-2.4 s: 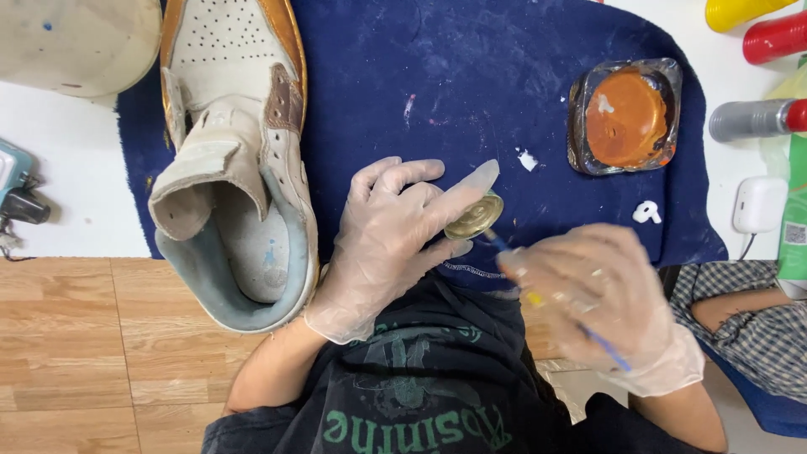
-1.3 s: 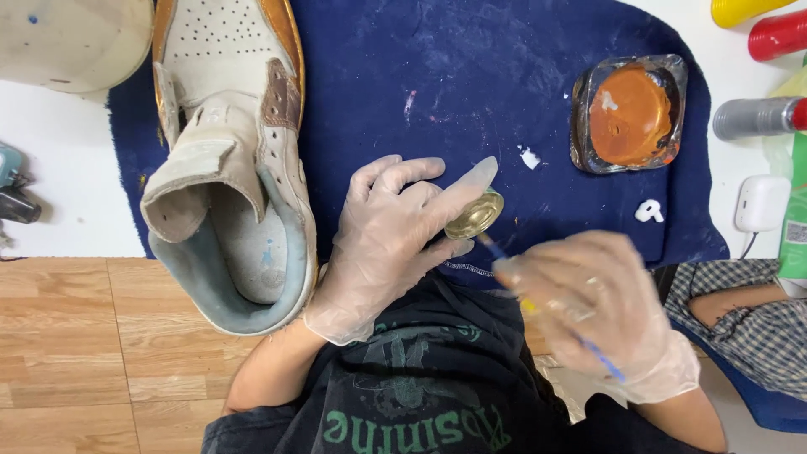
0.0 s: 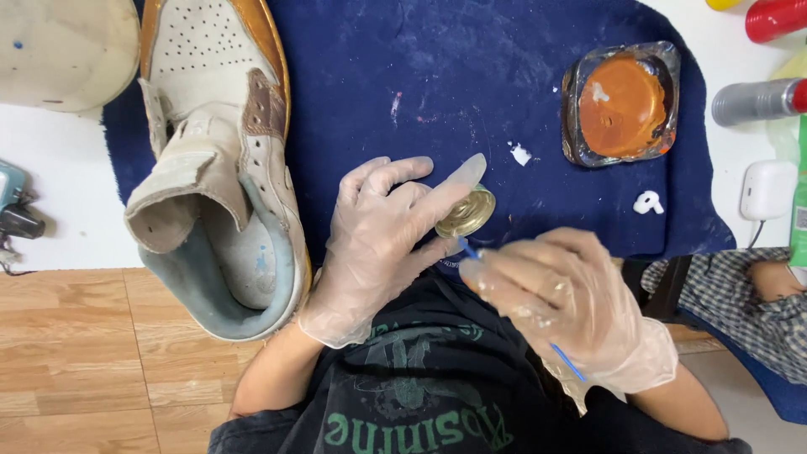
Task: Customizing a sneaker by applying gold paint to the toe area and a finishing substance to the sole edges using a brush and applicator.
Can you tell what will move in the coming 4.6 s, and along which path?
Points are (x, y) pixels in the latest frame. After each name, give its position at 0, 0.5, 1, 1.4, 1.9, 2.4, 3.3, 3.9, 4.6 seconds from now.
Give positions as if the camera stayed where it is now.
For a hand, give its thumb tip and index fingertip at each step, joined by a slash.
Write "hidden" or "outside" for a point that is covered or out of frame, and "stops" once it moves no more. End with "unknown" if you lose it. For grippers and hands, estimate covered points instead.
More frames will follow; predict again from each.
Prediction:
blue-handled paintbrush: (520, 306) (530, 296) (552, 289) (524, 310) (527, 304) (529, 305) (527, 309) (541, 306) (536, 295)
right hand: (486, 277)/(480, 273) (488, 274)/(474, 249) (549, 265)/(515, 247) (499, 280)/(483, 275) (504, 305)/(486, 270) (494, 291)/(482, 263) (503, 298)/(486, 267) (522, 295)/(498, 264) (502, 275)/(486, 248)

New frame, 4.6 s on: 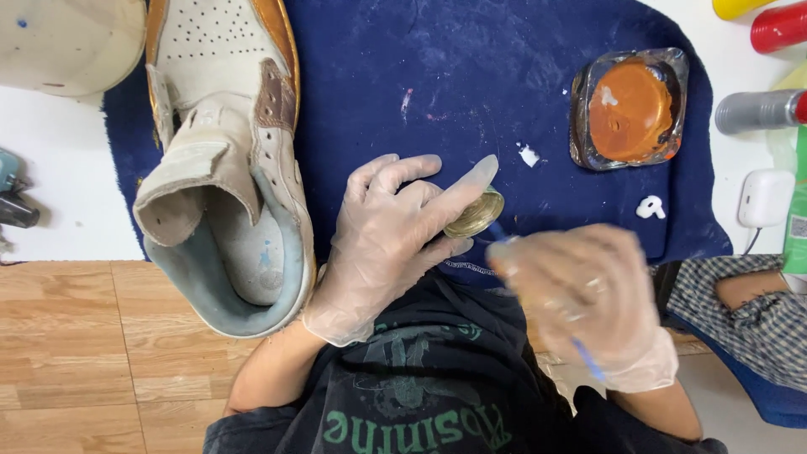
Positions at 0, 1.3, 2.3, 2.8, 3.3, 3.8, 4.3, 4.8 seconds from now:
right hand: (510, 276)/(493, 249) (538, 320)/(514, 253) (557, 281)/(518, 254) (550, 282)/(514, 263) (554, 283)/(516, 261) (551, 286)/(515, 263) (539, 293)/(508, 267) (522, 272)/(504, 270)

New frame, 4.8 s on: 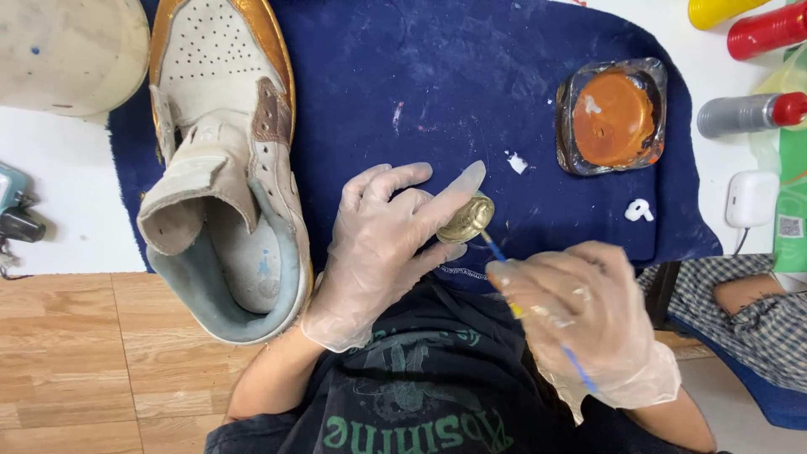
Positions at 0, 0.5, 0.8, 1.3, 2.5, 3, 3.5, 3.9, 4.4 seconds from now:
blue-handled paintbrush: (536, 309) (533, 311) (540, 304) (530, 298) (532, 292) (511, 320) (527, 294) (533, 289) (532, 311)
right hand: (513, 275)/(495, 273) (526, 279)/(494, 271) (529, 278)/(498, 261) (515, 261)/(490, 256) (528, 262)/(502, 248) (494, 280)/(472, 272) (529, 273)/(495, 244) (535, 267)/(504, 242) (510, 301)/(509, 269)

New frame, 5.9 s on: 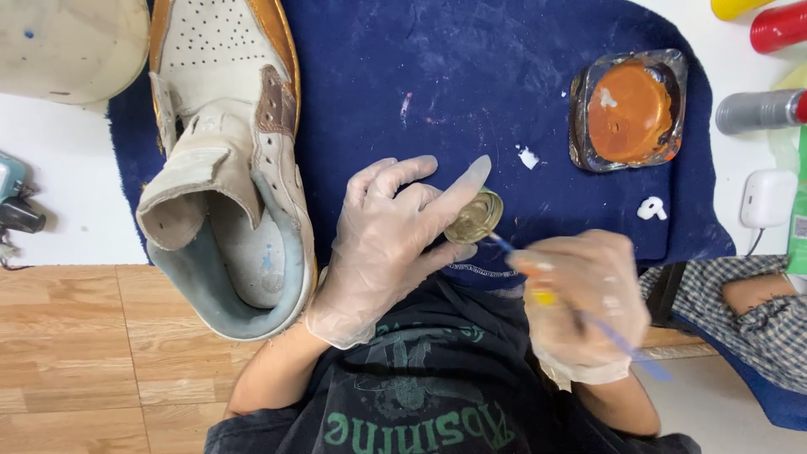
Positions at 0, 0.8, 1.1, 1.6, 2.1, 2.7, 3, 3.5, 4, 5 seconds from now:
blue-handled paintbrush: (574, 301) (620, 251) (590, 284) (595, 298) (640, 263) (619, 245) (644, 249) (637, 235) (615, 246) (627, 255)
white and orange sneaker: (227, 163) (227, 163) (227, 163) (227, 163) (227, 163) (227, 163) (227, 163) (227, 163) (220, 160) (253, 257)
left hand: (468, 241)/(481, 169) (481, 250)/(469, 164) (482, 246)/(469, 162) (482, 249)/(470, 162) (483, 248)/(471, 162) (484, 247)/(470, 161) (477, 251)/(467, 147) (357, 411)/(357, 419) (316, 280)/(306, 281) (185, 399)/(159, 405)
right hand: (533, 280)/(512, 263) (607, 228)/(597, 237) (583, 262)/(548, 256) (584, 277)/(563, 274) (624, 246)/(622, 245) (611, 223)/(594, 227) (668, 272)/(633, 237) (643, 242)/(654, 227) (618, 253)/(617, 241) (639, 256)/(602, 256)

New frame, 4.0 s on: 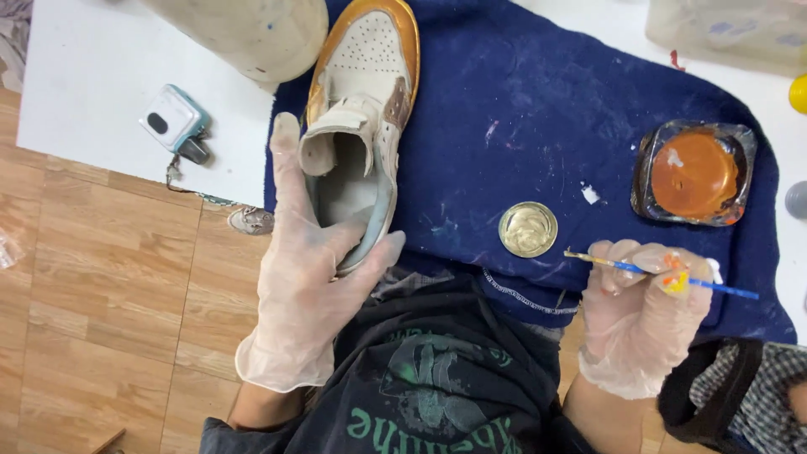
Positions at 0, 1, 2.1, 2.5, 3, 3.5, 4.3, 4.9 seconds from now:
blue-handled paintbrush: (662, 274) (669, 267) (673, 259) (669, 261) (695, 242) (588, 177) (599, 192) (600, 196)
white and orange sneaker: (353, 136) (356, 211) (357, 195) (350, 181) (374, 191) (386, 196) (394, 196) (398, 197)
left hand: (397, 240)/(388, 242) (289, 291)/(263, 297) (386, 235)/(357, 199) (384, 216)/(365, 212) (362, 154)/(329, 179) (390, 153)/(328, 212) (395, 148)/(341, 211) (398, 146)/(346, 222)
right hand: (664, 281)/(664, 270) (680, 268)/(647, 268) (682, 258)/(673, 252) (680, 260)/(663, 256) (704, 246)/(696, 239) (553, 181)/(526, 195) (568, 200)/(552, 198) (563, 202)/(549, 203)

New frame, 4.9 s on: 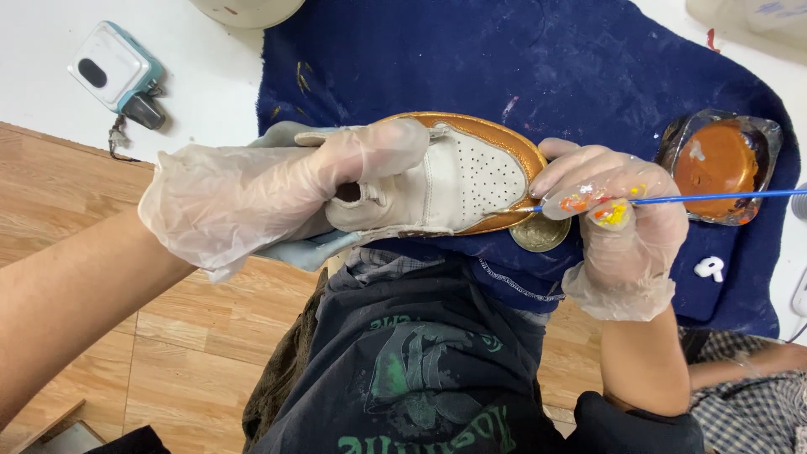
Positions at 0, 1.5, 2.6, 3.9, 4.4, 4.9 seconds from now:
blue-handled paintbrush: (652, 201) (648, 206) (657, 211) (640, 221) (659, 216) (640, 225)
right hand: (607, 204)/(585, 202) (597, 213)/(584, 205) (618, 218)/(605, 204) (614, 231)/(571, 218) (625, 232)/(586, 218) (592, 222)/(571, 213)

